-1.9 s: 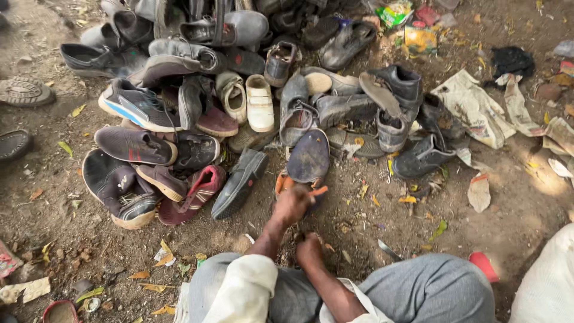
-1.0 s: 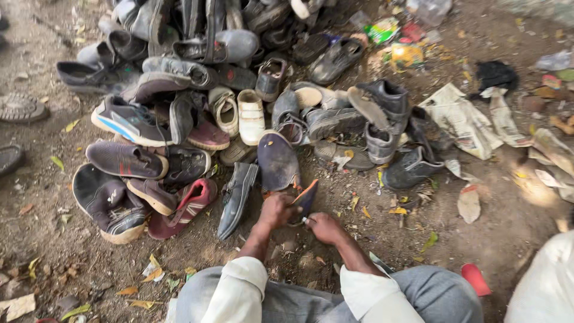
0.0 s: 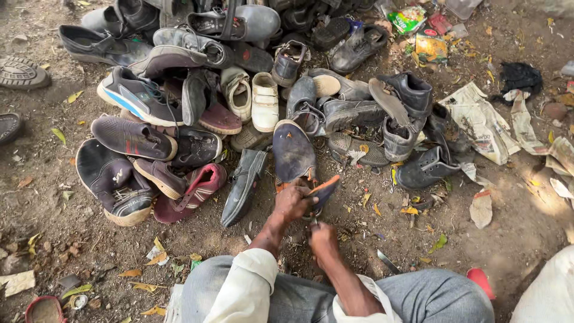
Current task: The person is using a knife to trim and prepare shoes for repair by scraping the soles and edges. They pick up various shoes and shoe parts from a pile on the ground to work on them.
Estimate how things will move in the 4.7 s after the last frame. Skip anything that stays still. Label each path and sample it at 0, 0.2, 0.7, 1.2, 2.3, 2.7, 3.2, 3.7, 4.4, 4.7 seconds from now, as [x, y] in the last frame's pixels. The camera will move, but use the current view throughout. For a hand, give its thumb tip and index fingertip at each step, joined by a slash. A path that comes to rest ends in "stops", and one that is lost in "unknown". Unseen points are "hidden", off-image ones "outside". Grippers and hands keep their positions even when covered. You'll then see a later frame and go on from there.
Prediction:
navy shoe upper with orange lining: [297, 163] [296, 160] [298, 164] [281, 189] [279, 185] [282, 184] [280, 188] [279, 186] [278, 199] [276, 200]
shoe sole with grid heel: [298, 169] [297, 167] [299, 170] [283, 195] [284, 191] [286, 188] [286, 192] [284, 189] [286, 202] [284, 203]
small steel knife: [315, 222] [311, 230] [311, 226] hidden [325, 216] [326, 212] [319, 224] [304, 230] [327, 199] [322, 211]
left hand: [318, 200]/[315, 196] [316, 197]/[313, 194] [318, 192]/[312, 192] [333, 216]/[330, 211] [323, 206]/[322, 201] [322, 199]/[320, 199] [321, 196]/[318, 196] [315, 183]/[314, 184] [316, 181]/[316, 182] [311, 180]/[314, 180]
right hand: [314, 228]/[309, 232] [310, 235]/[310, 237] [310, 237]/[307, 239] [323, 221]/[321, 226] [326, 222]/[322, 223] [322, 225]/[320, 229] [317, 228]/[318, 232] [309, 237]/[308, 238] [326, 203]/[325, 208] [320, 213]/[320, 216]

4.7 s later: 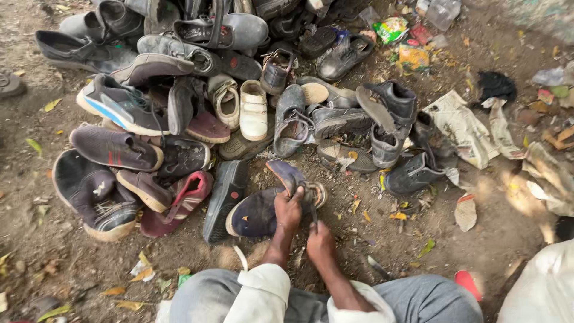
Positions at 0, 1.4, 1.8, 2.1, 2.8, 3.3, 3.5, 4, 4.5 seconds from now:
navy shoe upper with orange lining: [268, 208] [279, 201] [282, 195] [282, 194] [281, 195] [284, 197] [279, 195] [301, 194] [297, 201]
shoe sole with grid heel: [276, 211] [281, 210] [283, 205] [281, 207] [282, 208] [284, 211] [283, 209] [292, 199] [286, 206]
small steel knife: [315, 218] [313, 209] [313, 200] [309, 202] [303, 211] [300, 220] [295, 229] [309, 221] [302, 216]
left hand: [303, 187]/[306, 187] [309, 205]/[300, 203] [310, 191]/[301, 195] [307, 189]/[302, 189] [307, 190]/[299, 192] [305, 190]/[295, 194] [299, 180]/[296, 184] [316, 208]/[301, 193] [306, 206]/[294, 196]
right hand: [313, 220]/[313, 223] [313, 209]/[314, 207] [311, 212]/[311, 213] [308, 212]/[309, 216] [305, 214]/[305, 213] [300, 224]/[301, 220] [296, 235]/[300, 233] [310, 223]/[310, 221] [302, 217]/[302, 216]

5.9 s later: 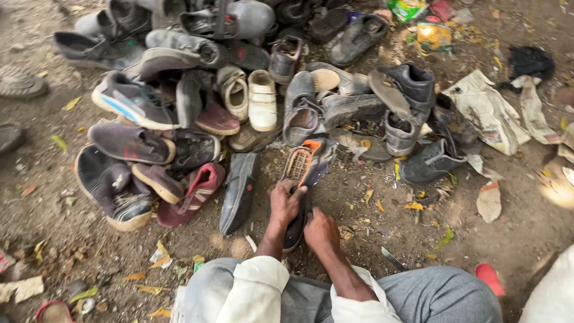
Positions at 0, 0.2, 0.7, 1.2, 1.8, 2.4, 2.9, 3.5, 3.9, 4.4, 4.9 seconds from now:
navy shoe upper with orange lining: [302, 190] [300, 187] [302, 189] [300, 192] [301, 186] [272, 199] [270, 189] [272, 204] [279, 196] stops
shoe sole with grid heel: [293, 197] [290, 195] [295, 195] [292, 198] [294, 195] [296, 195] [297, 198] [291, 189] stops
small steel knife: [309, 211] [307, 209] [309, 227] [307, 257] [305, 254] [306, 244] [326, 229] [353, 208] [332, 213] [332, 211] [331, 225]
left hand: [305, 189]/[299, 189] [305, 188]/[298, 189] [305, 185]/[298, 186] [302, 182]/[297, 184] [299, 176]/[297, 184] [270, 195]/[257, 182] [296, 228]/[301, 224] [319, 210]/[321, 201] [323, 211]/[316, 197] [327, 204]/[317, 200] [328, 198]/[320, 200]
right hand: [310, 218]/[312, 216] [310, 224]/[312, 220] [312, 240]/[314, 237] [307, 260]/[310, 261] [309, 269]/[304, 270] [318, 261]/[315, 255] [326, 256]/[324, 256] [354, 218]/[354, 220] [340, 222]/[339, 227] [336, 218]/[339, 223] [331, 230]/[331, 236]

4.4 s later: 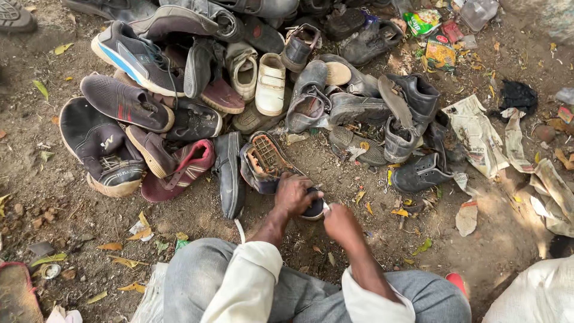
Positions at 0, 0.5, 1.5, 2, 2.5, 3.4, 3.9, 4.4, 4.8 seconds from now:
navy shoe upper with orange lining: [274, 185] [275, 186] [269, 187] [276, 189] [275, 186] [265, 190] [267, 201] [271, 200] [274, 194]
shoe sole with grid heel: [285, 174] [287, 177] [282, 177] [292, 180] [290, 177] [288, 177] [286, 183] [297, 179] [293, 183]
small steel knife: [325, 205] [323, 218] [314, 198] [318, 228] [315, 232] [311, 224] [339, 204] [356, 192] [390, 179]
left hand: [321, 198]/[312, 193] [324, 192]/[315, 193] [303, 192]/[300, 194] [305, 186]/[300, 192] [303, 183]/[301, 191] [306, 219]/[306, 204] [310, 206]/[306, 203] [301, 228]/[310, 202] [317, 214]/[318, 197]
right hand: [328, 212]/[330, 218] [323, 223]/[321, 229] [317, 213]/[316, 205] [323, 230]/[319, 221] [317, 240]/[315, 231] [311, 231]/[313, 223] [336, 219]/[338, 214] [350, 206]/[353, 198] [391, 198]/[393, 184]

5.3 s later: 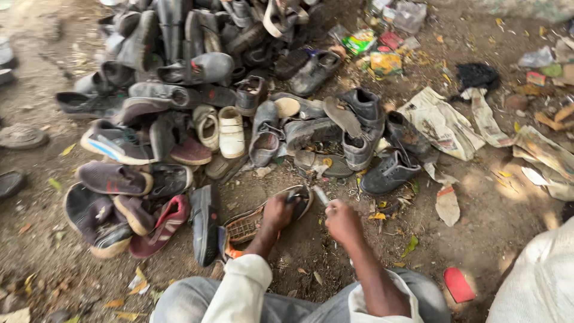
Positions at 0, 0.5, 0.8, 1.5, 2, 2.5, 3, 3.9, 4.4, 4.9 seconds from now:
navy shoe upper with orange lining: [265, 228] [267, 233] [271, 235] [270, 238] [276, 237] [279, 232] [281, 233] [275, 231] [275, 232] [269, 226]
small steel knife: [321, 196] [318, 200] [319, 205] [314, 217] [310, 229] [309, 224] [307, 219] [291, 211] [288, 234] [288, 237]
left hand: [299, 200]/[296, 197] [301, 204]/[302, 198] [303, 200]/[304, 196] [302, 194]/[301, 191] [296, 190]/[297, 193] [283, 189]/[286, 195] [296, 207]/[284, 199] [277, 202]/[275, 198] [277, 202]/[275, 200] [270, 196]/[270, 193]
right hand: [331, 208]/[331, 207] [319, 208]/[323, 209] [319, 210]/[324, 210] [313, 227]/[316, 227] [310, 240]/[313, 234] [296, 276]/[302, 268] [311, 229]/[310, 227] [291, 219]/[294, 223] [289, 246]/[292, 247] [286, 248]/[288, 244]

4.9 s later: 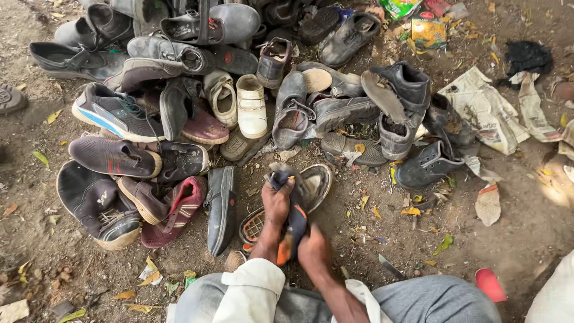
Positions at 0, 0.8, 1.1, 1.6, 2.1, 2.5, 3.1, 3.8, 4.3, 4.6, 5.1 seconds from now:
navy shoe upper with orange lining: [291, 214] [272, 196] [270, 192] [264, 195] [265, 192] [264, 195] [262, 197] [267, 194] [243, 219] [4, 299] hidden
shoe sole with grid heel: [286, 205] [285, 197] [289, 193] [287, 192] [286, 187] [284, 191] [283, 187] [285, 191] [283, 200] stops
small steel knife: [308, 224] [304, 221] [275, 238] [301, 205] [293, 206] [293, 224] [287, 214] [278, 233] [327, 212] [307, 210] [313, 204]
left hand: [293, 181]/[292, 178] [253, 186]/[245, 168] [291, 206]/[295, 187] [290, 198]/[290, 195] [290, 200]/[289, 193] [287, 197]/[288, 190] [287, 189]/[282, 192] [287, 184]/[281, 186] [212, 163]/[211, 173] [130, 215]/[115, 220] [268, 237]/[251, 205]
right hand: [306, 236]/[307, 231] [303, 239]/[301, 238] [280, 247]/[276, 243] [307, 217]/[307, 220] [295, 214]/[297, 215] [292, 233]/[293, 235] [286, 224]/[287, 228] [278, 241]/[281, 243] [334, 229]/[332, 231] [313, 224]/[316, 227] [318, 215]/[320, 218]

